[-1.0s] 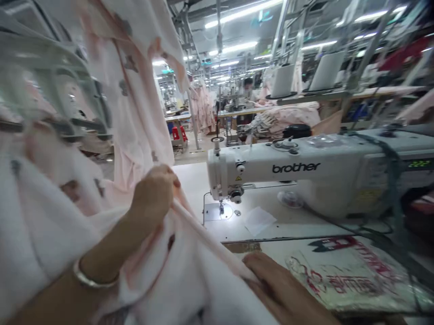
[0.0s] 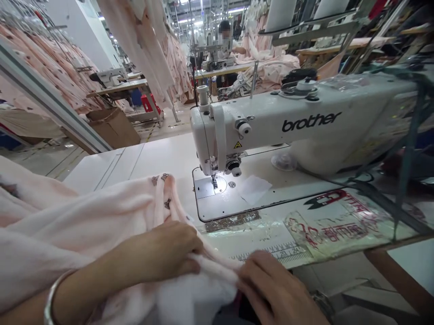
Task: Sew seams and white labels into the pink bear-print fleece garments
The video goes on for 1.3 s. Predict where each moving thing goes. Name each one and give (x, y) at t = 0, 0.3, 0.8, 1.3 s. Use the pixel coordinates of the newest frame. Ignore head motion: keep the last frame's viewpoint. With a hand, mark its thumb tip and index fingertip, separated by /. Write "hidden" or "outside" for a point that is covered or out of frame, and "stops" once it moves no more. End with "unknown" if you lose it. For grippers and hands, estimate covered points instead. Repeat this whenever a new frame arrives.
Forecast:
pink bear-print fleece garment: (112, 226) (107, 233) (112, 232) (124, 219)
left hand: (194, 274)/(192, 270) (220, 289)/(217, 257) (228, 251)/(220, 250) (231, 219)/(229, 222)

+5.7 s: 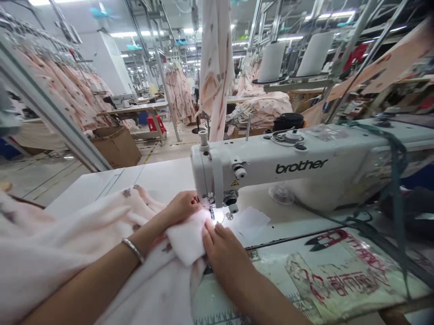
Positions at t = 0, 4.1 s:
left hand: (197, 206)/(196, 207) (283, 233)/(289, 205)
right hand: (214, 245)/(204, 231) outside

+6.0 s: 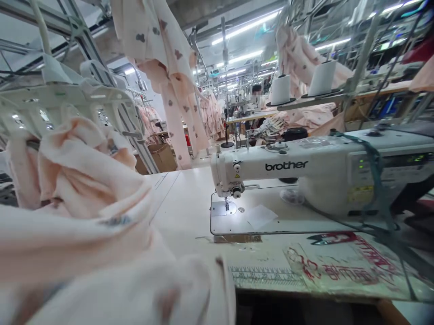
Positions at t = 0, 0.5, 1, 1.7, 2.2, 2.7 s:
pink bear-print fleece garment: hidden (159, 233) (165, 215) (170, 214) (170, 209) (167, 215)

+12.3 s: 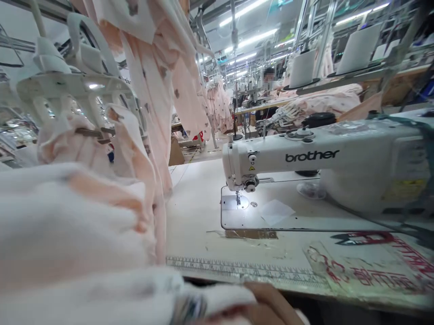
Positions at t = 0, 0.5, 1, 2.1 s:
pink bear-print fleece garment: hidden (172, 221) (177, 199) (191, 202)

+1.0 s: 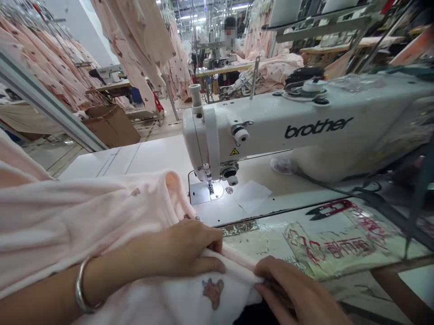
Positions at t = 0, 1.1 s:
pink bear-print fleece garment: (108, 221) (133, 227)
left hand: (220, 269)/(216, 257) (244, 257)/(238, 255)

